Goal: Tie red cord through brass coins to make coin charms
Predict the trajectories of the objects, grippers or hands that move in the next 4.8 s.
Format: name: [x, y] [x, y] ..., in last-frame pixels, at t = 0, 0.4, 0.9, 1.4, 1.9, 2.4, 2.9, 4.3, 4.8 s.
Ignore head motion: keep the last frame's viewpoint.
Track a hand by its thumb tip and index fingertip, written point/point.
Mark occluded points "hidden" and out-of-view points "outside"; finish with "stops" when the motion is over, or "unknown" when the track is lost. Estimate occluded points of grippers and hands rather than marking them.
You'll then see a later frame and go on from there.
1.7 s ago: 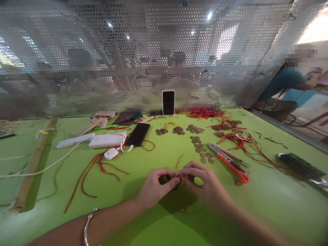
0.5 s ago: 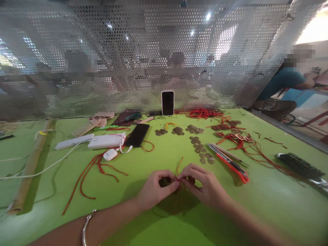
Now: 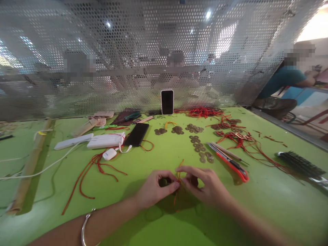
brass coin charm with red cord: [178, 182] [176, 183] [177, 183] [177, 184] [178, 189] [180, 192] [175, 178] [178, 179] [178, 177]
left hand: [180, 185]/[180, 188] [180, 184]/[178, 187] [180, 185]/[178, 188] [181, 185]/[179, 189] [181, 189]/[180, 194] [183, 197]/[182, 197] [178, 178]/[176, 180] [178, 180]/[179, 184] [178, 180]/[176, 177]
right hand: [185, 179]/[176, 172] [184, 180]/[178, 180] [184, 183]/[178, 183] [184, 182]/[177, 180] [191, 165]/[188, 166] [194, 158]/[192, 159] [182, 184]/[180, 189] [181, 179]/[178, 181] [182, 176]/[182, 180]

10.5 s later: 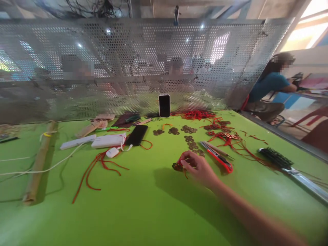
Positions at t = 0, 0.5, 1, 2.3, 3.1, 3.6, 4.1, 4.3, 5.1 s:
brass coin charm with red cord: [178, 166] [178, 164] [178, 166] [176, 167] [181, 164] [178, 168] [184, 166] [185, 167] [173, 175]
right hand: [179, 161]/[180, 162] [182, 156]/[182, 158] [183, 158]/[182, 160] [179, 168]/[179, 165] [179, 167]/[179, 165] [181, 165]/[181, 165] [187, 161]/[186, 159] [187, 162]/[185, 160] [175, 175]/[175, 174]

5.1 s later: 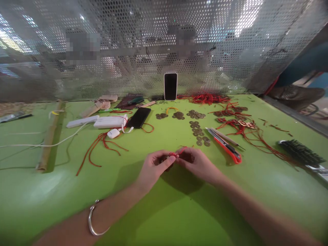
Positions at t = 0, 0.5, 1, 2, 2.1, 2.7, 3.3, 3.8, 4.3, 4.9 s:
brass coin charm with red cord: [171, 161] [166, 155] [162, 155] [163, 156] [164, 157] [175, 165] stops
left hand: [175, 157]/[176, 158] [173, 154]/[173, 156] [167, 148]/[167, 149] [167, 148]/[169, 150] [169, 150]/[170, 152] [179, 165]/[180, 169] stops
right hand: [174, 161]/[174, 160] [194, 152]/[190, 155] [180, 167]/[169, 163] [178, 167]/[168, 164] [181, 160]/[172, 156] [179, 161]/[175, 161] [180, 161]/[175, 161] [180, 158]/[178, 159] [180, 161]/[175, 161] [179, 157]/[176, 159]

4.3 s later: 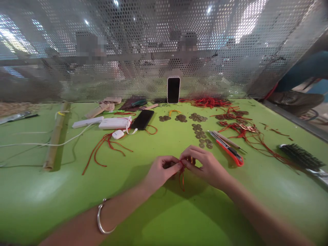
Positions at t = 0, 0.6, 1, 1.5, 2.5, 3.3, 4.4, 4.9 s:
right hand: [184, 161]/[180, 161] [184, 158]/[181, 160] [183, 159]/[182, 161] [182, 159]/[181, 160] [183, 158]/[183, 159] [185, 153]/[184, 156] [183, 155]/[183, 157] [182, 158]/[182, 161]

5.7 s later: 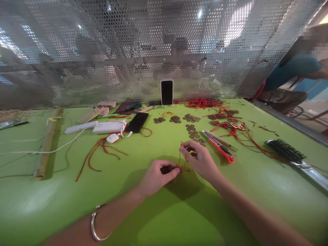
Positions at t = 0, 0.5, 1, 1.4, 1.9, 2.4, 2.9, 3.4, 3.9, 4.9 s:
brass coin charm with red cord: [176, 170] [164, 160] [163, 161] [163, 162] [169, 168] [171, 166] [169, 162] [171, 163] [168, 165] [172, 165]
black smartphone: [137, 122] [137, 122] [137, 122] [137, 122] [137, 122] [137, 122] [137, 122] [137, 122] [138, 121] [131, 111]
left hand: [180, 169]/[179, 174] [168, 152]/[170, 156] [167, 151]/[168, 154] [168, 152]/[169, 156] [174, 160]/[176, 164] [176, 164]/[177, 164] [172, 161]/[170, 160] [169, 157]/[170, 157] [145, 122]/[137, 114] [142, 113]/[120, 95]
right hand: [180, 149]/[181, 153] [177, 160]/[179, 168] [180, 164]/[185, 171] [178, 160]/[182, 168] [173, 159]/[171, 161] [176, 160]/[175, 164] [177, 158]/[175, 161] [175, 161]/[176, 163] [174, 164]/[174, 166] [170, 150]/[173, 138]

